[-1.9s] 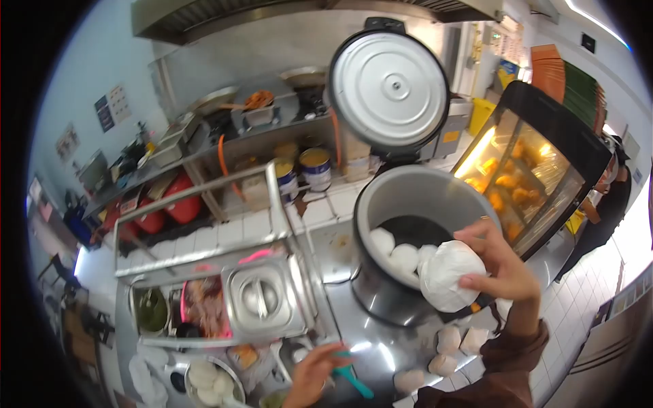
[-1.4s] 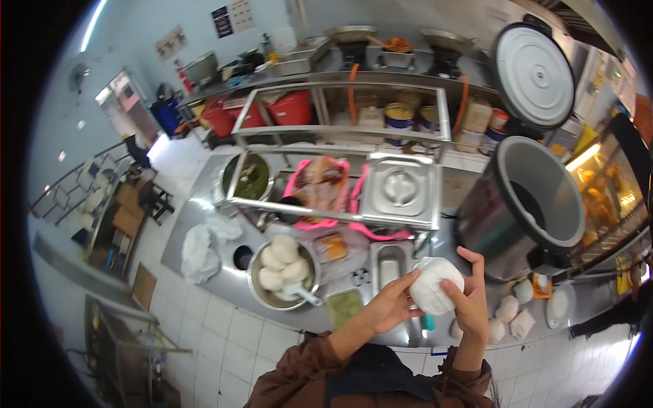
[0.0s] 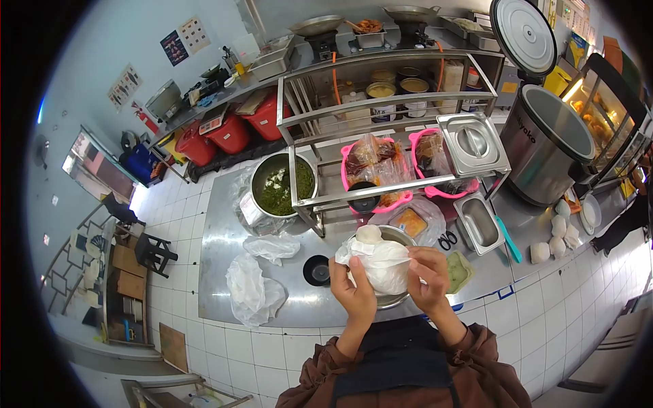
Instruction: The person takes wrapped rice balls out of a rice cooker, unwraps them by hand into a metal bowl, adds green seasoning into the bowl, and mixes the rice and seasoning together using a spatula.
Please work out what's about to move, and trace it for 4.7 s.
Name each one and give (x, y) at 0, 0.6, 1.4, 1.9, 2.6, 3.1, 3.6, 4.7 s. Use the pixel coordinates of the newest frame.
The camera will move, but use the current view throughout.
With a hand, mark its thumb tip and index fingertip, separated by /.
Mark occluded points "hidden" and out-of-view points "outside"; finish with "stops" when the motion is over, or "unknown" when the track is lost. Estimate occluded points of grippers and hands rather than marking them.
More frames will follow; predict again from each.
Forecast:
white rice ball: (386, 268) (364, 263) (364, 277) stops
white plastic wrapper: (380, 265) (360, 254) (371, 258) (369, 250) (354, 235) (377, 229) (384, 233) (338, 255)
white rice spatula: (411, 276) (411, 276) (411, 276) (411, 276) (411, 276) (411, 276) (411, 276) (421, 247)
left hand: (350, 258)/(353, 251) (330, 243)/(341, 235) (344, 253)/(353, 248) (348, 259)/(358, 246) (320, 246)/(326, 241) (335, 254)/(343, 251) (350, 259)/(346, 253) (340, 292)/(336, 280)
right hand: (406, 264)/(411, 262) (385, 273)/(396, 235) (402, 248)/(403, 233) (377, 225)/(372, 205) (414, 218)/(423, 196) (406, 240)/(422, 224) (413, 247)/(425, 234) (437, 247)/(447, 234)

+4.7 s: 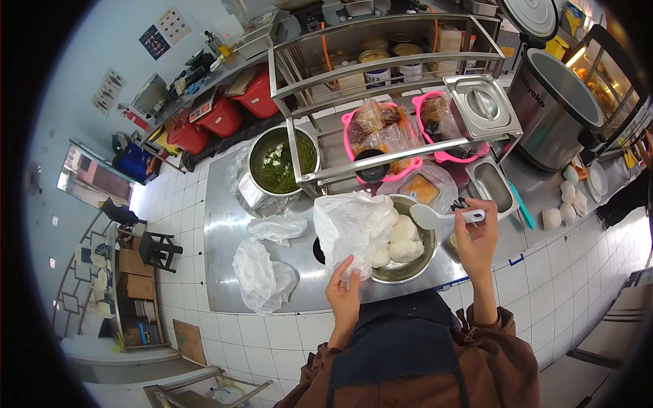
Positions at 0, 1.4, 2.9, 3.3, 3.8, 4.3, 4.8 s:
white plastic wrapper: (350, 231) (363, 243) (410, 205) (388, 231) (381, 234) (384, 224) (412, 222)
white rice spatula: (442, 217) (407, 264) (473, 239) (405, 226) (422, 218) (432, 280) (536, 268)
left hand: (356, 271)/(351, 258) (376, 292)/(361, 267) (333, 225)/(352, 198) (357, 259)/(360, 230) (374, 249)/(367, 237) (370, 226)/(367, 213) (468, 174)/(463, 179)
right hand: (459, 216)/(468, 202) (391, 256)/(387, 254) (415, 241)/(425, 212) (391, 232)/(399, 204) (400, 232)/(404, 204) (410, 243)/(412, 232) (529, 250)/(528, 248)

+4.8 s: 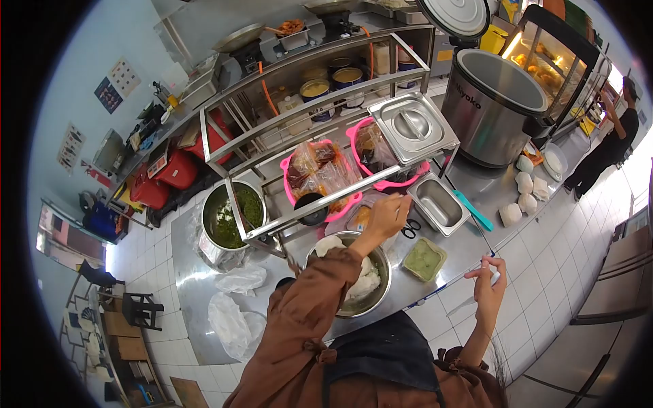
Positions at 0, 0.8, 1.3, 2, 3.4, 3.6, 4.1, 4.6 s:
white plastic wrapper: (368, 261) (425, 245) stops
white rice spatula: (493, 277) (446, 270) (431, 267) (394, 257) (410, 251) (411, 249) (428, 261) (419, 278)
plastic tub of green seasoning: (423, 260) (425, 259) (373, 269) (340, 266) (354, 252) (354, 249) (371, 262) (363, 280)
left hand: (405, 199)/(402, 205) (297, 294)/(300, 289) (327, 312)/(324, 312) (328, 313)/(325, 313) (316, 306)/(318, 304) stops
right hand: (483, 261)/(481, 258) (420, 280)/(443, 247) (382, 286)/(381, 251) (354, 285)/(338, 249) (365, 270)/(354, 237) (364, 267)/(353, 235) (376, 278)/(370, 249) (373, 294)/(364, 267)

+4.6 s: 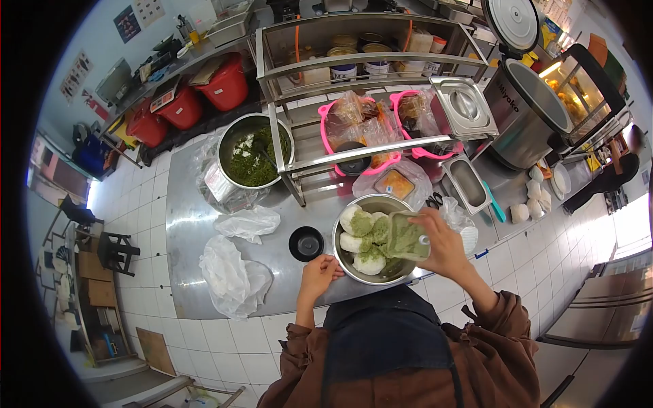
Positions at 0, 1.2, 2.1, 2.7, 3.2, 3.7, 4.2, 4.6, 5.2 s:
white rice spatula: (464, 240) (434, 225) (456, 223) (465, 258) (466, 256) (411, 239) (408, 236) (405, 229) (386, 212)
plastic tub of green seasoning: (407, 236) (374, 220) (401, 210) (451, 246) (452, 239) stops
left hand: (335, 260)/(336, 261) (333, 259)/(336, 261) (333, 257)/(336, 261) (337, 260)/(335, 262) (345, 272)/(348, 272) (347, 272)/(349, 271) (365, 280)/(366, 276) stops
right hand: (413, 251)/(415, 221) (385, 242)/(379, 205) (408, 232)/(413, 192) (443, 262)/(471, 239) (492, 242)/(480, 242) (432, 221)/(419, 235) (414, 216)/(405, 232) (413, 208)/(404, 226) (393, 202)/(390, 221)

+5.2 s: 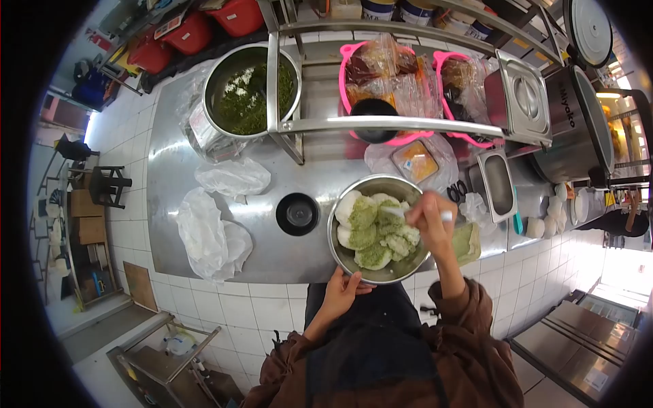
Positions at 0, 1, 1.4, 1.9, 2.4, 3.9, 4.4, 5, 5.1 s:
white rice spatula: (404, 212) (395, 260) (409, 200) (403, 239) (417, 221) (410, 216) (401, 219) (393, 245) (380, 259)
right hand: (418, 204)/(406, 222) (379, 275)/(384, 279) (434, 176)/(423, 195) (389, 255)/(390, 258) (428, 193)/(421, 203) (436, 196)/(425, 210) (420, 186)/(413, 201) (413, 227)/(406, 238) (388, 248)/(386, 253)

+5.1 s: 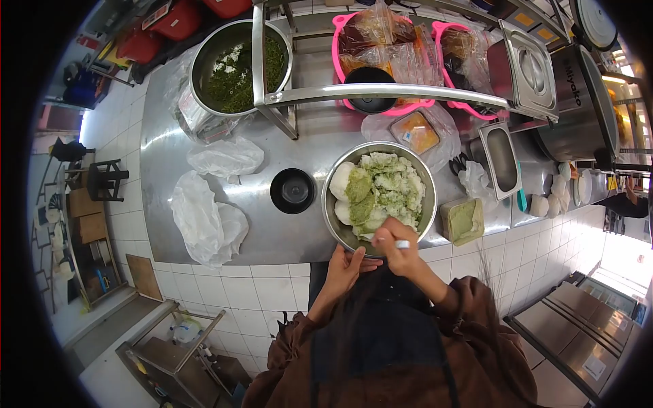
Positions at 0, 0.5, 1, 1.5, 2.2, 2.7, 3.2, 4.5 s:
white rice spatula: (380, 237) (388, 217) (387, 212) (384, 219) (381, 220) (391, 261) (391, 205) (388, 222)
left hand: (361, 246)/(360, 237) (361, 246)/(359, 241) (361, 246)/(359, 241) (360, 246)/(358, 237) (360, 250)/(354, 238) (362, 248)/(359, 238) (361, 242)/(364, 243) (342, 237)/(328, 221)
right hand: (388, 225)/(385, 230) (400, 180)/(393, 194) (400, 172)/(392, 185) (397, 191)/(392, 203) (360, 236)/(364, 238) (373, 243)/(373, 239) (412, 163)/(405, 171) (410, 198)/(398, 209)

